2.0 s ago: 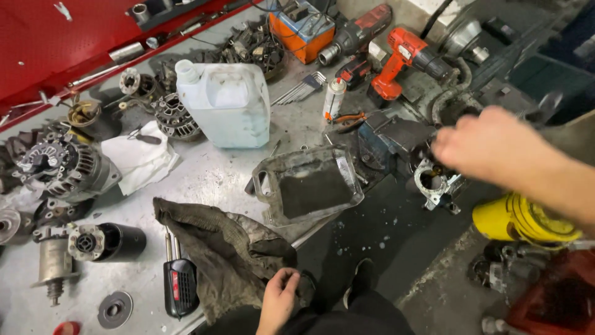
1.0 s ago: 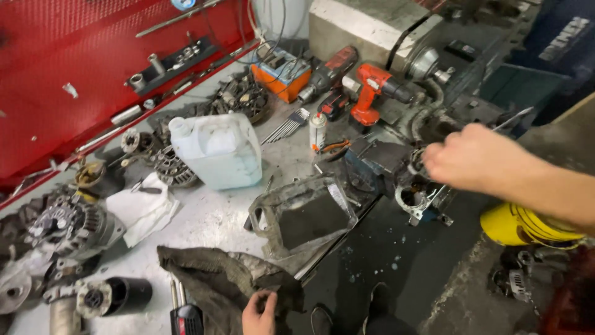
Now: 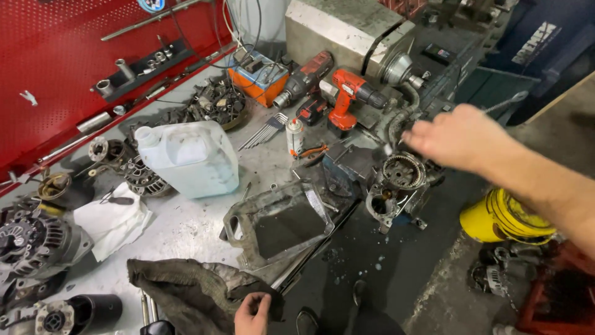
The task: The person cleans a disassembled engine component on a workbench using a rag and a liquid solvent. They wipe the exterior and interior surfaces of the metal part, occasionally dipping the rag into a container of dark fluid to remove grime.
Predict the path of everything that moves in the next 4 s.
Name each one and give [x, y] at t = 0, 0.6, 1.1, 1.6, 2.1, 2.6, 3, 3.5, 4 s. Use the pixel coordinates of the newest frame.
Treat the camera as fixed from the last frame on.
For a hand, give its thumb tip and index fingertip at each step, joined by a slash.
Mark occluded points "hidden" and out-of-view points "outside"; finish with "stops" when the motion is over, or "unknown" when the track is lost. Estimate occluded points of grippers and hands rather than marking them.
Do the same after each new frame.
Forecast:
brush with looped wire handle: [482, 113] [482, 120] [443, 136] [317, 190] [364, 169] [512, 163] [481, 136] [485, 136] [470, 139]
left hand: [266, 296]/[266, 297] [293, 292]/[291, 294] [308, 294]/[306, 294] [281, 328]/[281, 324] [285, 308]/[286, 308] [304, 295]/[305, 291] [307, 296]/[306, 294] [300, 304]/[300, 304] [301, 302]/[301, 300]
right hand: [432, 141]/[406, 133] [452, 139]/[420, 133] [386, 163]/[372, 157] [298, 214]/[299, 214] [319, 180]/[315, 174] [448, 162]/[440, 160] [424, 156]/[423, 159] [420, 167]/[426, 169] [402, 168]/[413, 166]

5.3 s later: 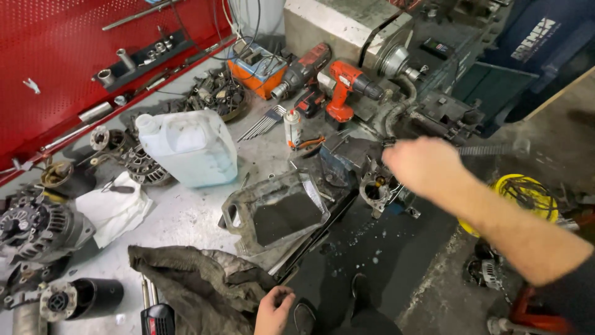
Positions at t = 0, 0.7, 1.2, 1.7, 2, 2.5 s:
brush with looped wire handle: [461, 151] [472, 141] [454, 118] [462, 121] [366, 181] [304, 199]
left hand: [291, 294]/[290, 294] [296, 290]/[295, 289] [298, 291]/[297, 291] [298, 290]/[297, 288] [291, 298]/[291, 300] [276, 317]/[275, 314]
right hand: [400, 162]/[403, 161] [415, 164]/[412, 164] [399, 149]/[405, 148] [411, 144]/[413, 146] [310, 198]/[312, 196] [277, 212]/[278, 213]

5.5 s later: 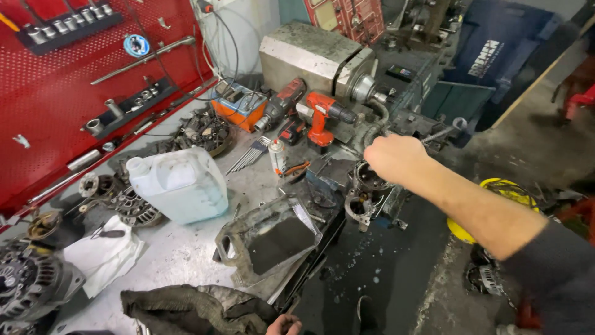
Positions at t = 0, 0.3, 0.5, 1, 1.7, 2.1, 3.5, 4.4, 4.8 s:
brush with looped wire handle: [426, 140] [441, 175] [441, 192] [468, 207] [423, 190] [423, 222] [396, 283] [310, 241] [341, 247]
right hand: [379, 167]/[380, 165] [378, 203]/[384, 200] [377, 211]/[383, 209] [400, 217]/[399, 215] [362, 208]/[367, 206] [379, 221]/[381, 215] [373, 284]/[368, 279] [271, 240]/[269, 235] [307, 241]/[304, 229]

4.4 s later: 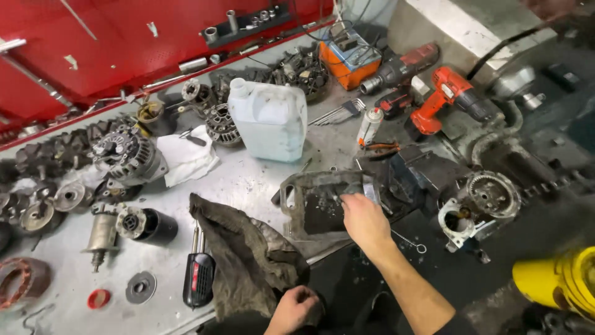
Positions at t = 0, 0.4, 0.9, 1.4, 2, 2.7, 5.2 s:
brush with looped wire handle: [383, 225] [436, 253] [526, 228] [512, 241] [500, 303] [498, 270] [535, 262]
left hand: [315, 301]/[312, 303] [315, 300]/[313, 302] [324, 299]/[322, 300] [343, 300]/[342, 300] [360, 306]/[358, 307] [302, 318]/[301, 316] unknown
right hand: [344, 207]/[343, 202] [398, 229]/[399, 216] [510, 226]/[512, 220] [501, 234]/[501, 230] [468, 256]/[468, 247] [487, 255]/[492, 249] [520, 247]/[522, 240]

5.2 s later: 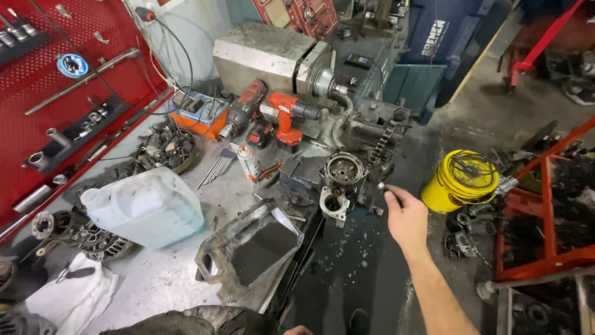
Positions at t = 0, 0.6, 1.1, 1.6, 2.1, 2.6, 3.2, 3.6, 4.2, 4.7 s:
brush with looped wire handle: [397, 199] [382, 208] [390, 217] [400, 190] [414, 177] [410, 170] [402, 164] [407, 168] [404, 162] [394, 273]
dirty dark rag: [200, 323] [200, 323] [200, 323] [200, 323] [200, 323] [200, 323] [200, 323] [200, 323] [200, 323] outside
right hand: [383, 195]/[383, 189] [373, 199]/[374, 191] [380, 210]/[380, 202] [383, 185]/[379, 179] [385, 177]/[377, 172] [387, 174]/[379, 169] [379, 172]/[369, 171] [386, 178]/[376, 177] [390, 169]/[380, 166] [387, 281]/[372, 277]

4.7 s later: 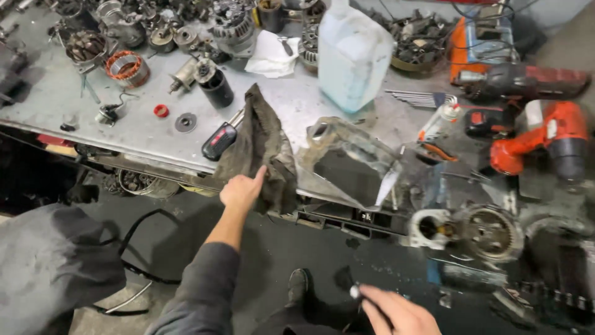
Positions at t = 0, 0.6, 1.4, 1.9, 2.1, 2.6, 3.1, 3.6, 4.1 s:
brush with looped wire handle: [379, 312] [371, 206] [361, 191] [366, 209] [446, 242] [578, 304] [531, 256] [533, 276] [565, 318]
dirty dark rag: [260, 151] [261, 158] [265, 199] [289, 243] [306, 269] [342, 289] [373, 317] [377, 323] [386, 326]
left hand: [265, 169]/[243, 184] [255, 161]/[249, 167] [251, 202]/[254, 204] [282, 258]/[287, 248] [294, 274]/[300, 264] [322, 298]/[316, 292] [341, 333]/[325, 327] outside outside
right hand: [368, 304]/[367, 286] [354, 189]/[356, 188] [339, 166]/[342, 167] [347, 170]/[353, 161] [422, 199]/[429, 187] [551, 262]/[552, 250] [504, 244]/[489, 230] [504, 255]/[495, 244] [524, 292]/[517, 277]

